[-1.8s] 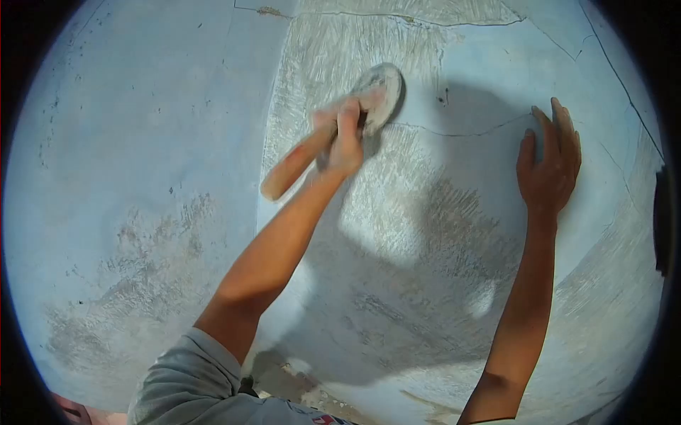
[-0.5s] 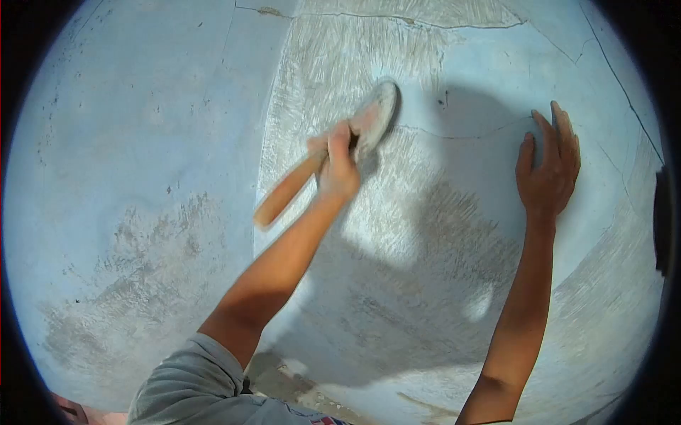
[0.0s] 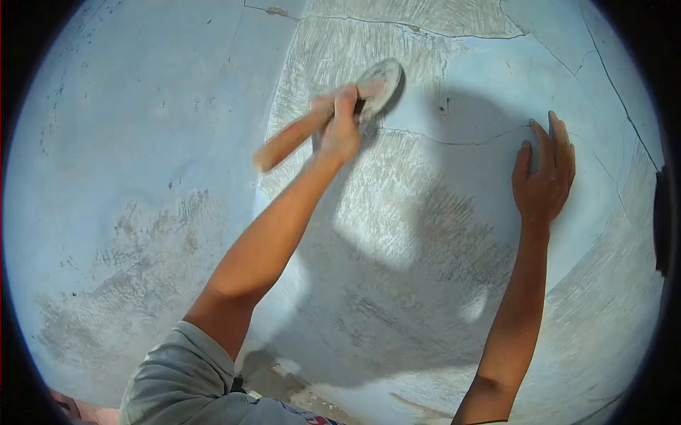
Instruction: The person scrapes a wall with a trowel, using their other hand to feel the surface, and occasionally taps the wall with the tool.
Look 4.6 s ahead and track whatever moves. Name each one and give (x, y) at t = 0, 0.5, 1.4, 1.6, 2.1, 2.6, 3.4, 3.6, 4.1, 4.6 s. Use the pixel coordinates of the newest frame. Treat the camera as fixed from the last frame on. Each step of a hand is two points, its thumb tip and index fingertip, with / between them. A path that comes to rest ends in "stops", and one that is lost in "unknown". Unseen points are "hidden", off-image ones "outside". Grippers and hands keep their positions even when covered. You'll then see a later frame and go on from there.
oval metal trowel with wooden handle: (347, 104) (336, 191) (244, 345) (256, 352) (268, 333) (282, 322) (437, 215) (404, 203) (425, 217) (373, 198)
left hand: (348, 98)/(352, 101) (336, 178)/(351, 187) (275, 380)/(293, 364) (271, 399)/(287, 394) (252, 378)/(251, 375) (254, 366)/(256, 358) (337, 103)/(339, 63) (332, 106)/(338, 65) stops
right hand: (532, 143)/(535, 122) (520, 154)/(527, 132) (254, 367)/(270, 348) (253, 363)/(278, 349) (266, 344)/(297, 333) (277, 320)/(321, 321) (451, 196)/(496, 199) (422, 192)/(469, 196) (433, 196)/(477, 215) (390, 187)/(435, 187)

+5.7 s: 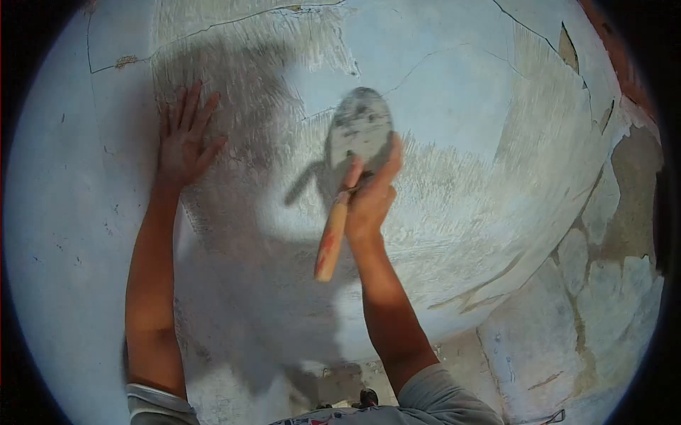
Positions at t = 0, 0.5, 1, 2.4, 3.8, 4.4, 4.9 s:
oval metal trowel with wooden handle: (352, 172) (377, 172) (330, 186) (379, 166) (395, 162) (409, 159) (396, 165)
right hand: (357, 160)/(394, 138) (381, 153)/(418, 141) (344, 166)/(375, 139) (385, 151)/(418, 137) (403, 145)/(434, 122) (416, 140)/(444, 121) (403, 148)/(431, 123)

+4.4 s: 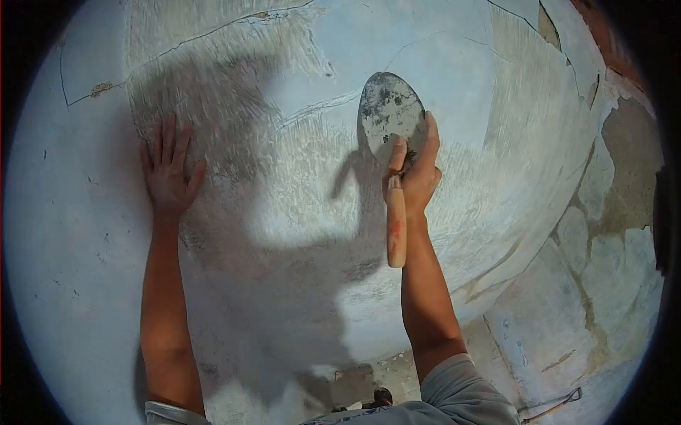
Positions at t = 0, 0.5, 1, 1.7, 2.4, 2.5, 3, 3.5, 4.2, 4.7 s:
oval metal trowel with wooden handle: (394, 157) (381, 165) (362, 177) (376, 165) (364, 172) (358, 170) (343, 177) (316, 202) (332, 186) (313, 155)
right hand: (398, 137)/(427, 114) (386, 146)/(413, 117) (373, 162)/(397, 132) (377, 148)/(405, 120) (367, 154)/(393, 130) (359, 154)/(390, 126) (341, 160)/(369, 126) (323, 194)/(306, 170) (331, 180)/(315, 172) (311, 151)/(293, 150)

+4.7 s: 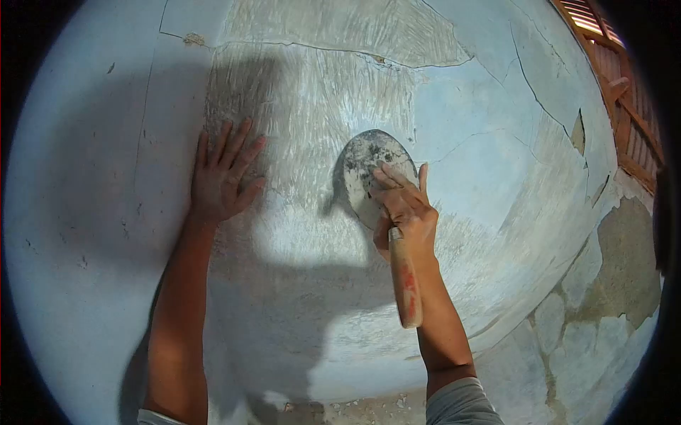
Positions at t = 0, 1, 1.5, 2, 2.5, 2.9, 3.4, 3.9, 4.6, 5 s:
oval metal trowel with wooden handle: (390, 210) (387, 241) (384, 213) (381, 195) (385, 177) (379, 201) (377, 194) (382, 187) (376, 202) (370, 177)
right hand: (389, 206)/(375, 200) (392, 232)/(377, 233) (388, 206)/(375, 208) (389, 185)/(372, 187) (389, 163)/(370, 166) (381, 190)/(368, 193) (383, 182)/(368, 186) (387, 173)/(370, 176) (381, 194)/(367, 199) (377, 168)/(362, 171)

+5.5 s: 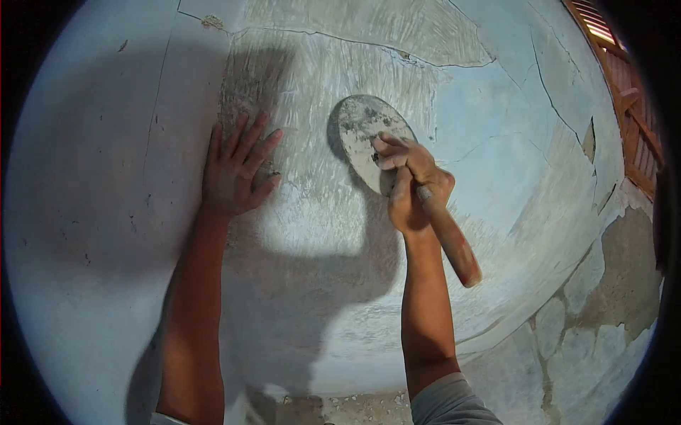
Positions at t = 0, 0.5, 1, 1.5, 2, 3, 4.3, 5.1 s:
oval metal trowel with wooden handle: (398, 174) (390, 174) (390, 174) (386, 178) (385, 185) (395, 201) (396, 185) (393, 198)
right hand: (401, 160)/(386, 161) (391, 159)/(380, 165) (395, 160)/(380, 164) (391, 166)/(377, 170) (389, 171)/(376, 174) (401, 187)/(388, 193) (402, 168)/(388, 175) (401, 189)/(386, 196)

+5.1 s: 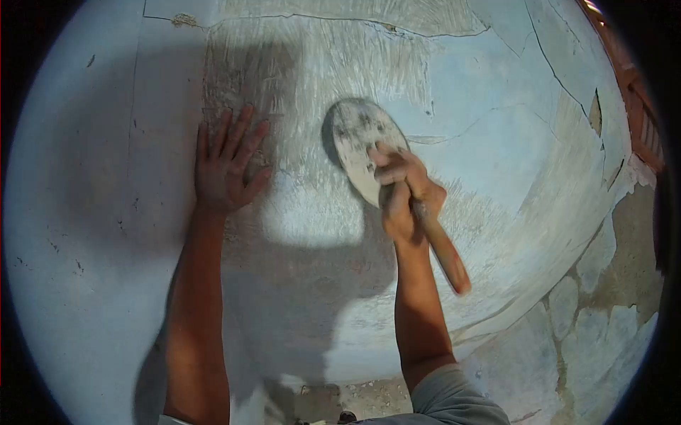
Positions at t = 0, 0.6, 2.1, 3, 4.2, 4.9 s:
oval metal trowel with wooden handle: (389, 178) (386, 168) (402, 205) (406, 213) (406, 150) (403, 207)
right hand: (397, 169)/(381, 177) (392, 156)/(380, 161) (410, 194)/(394, 205) (413, 205)/(398, 213) (416, 132)/(391, 136) (409, 204)/(392, 207)

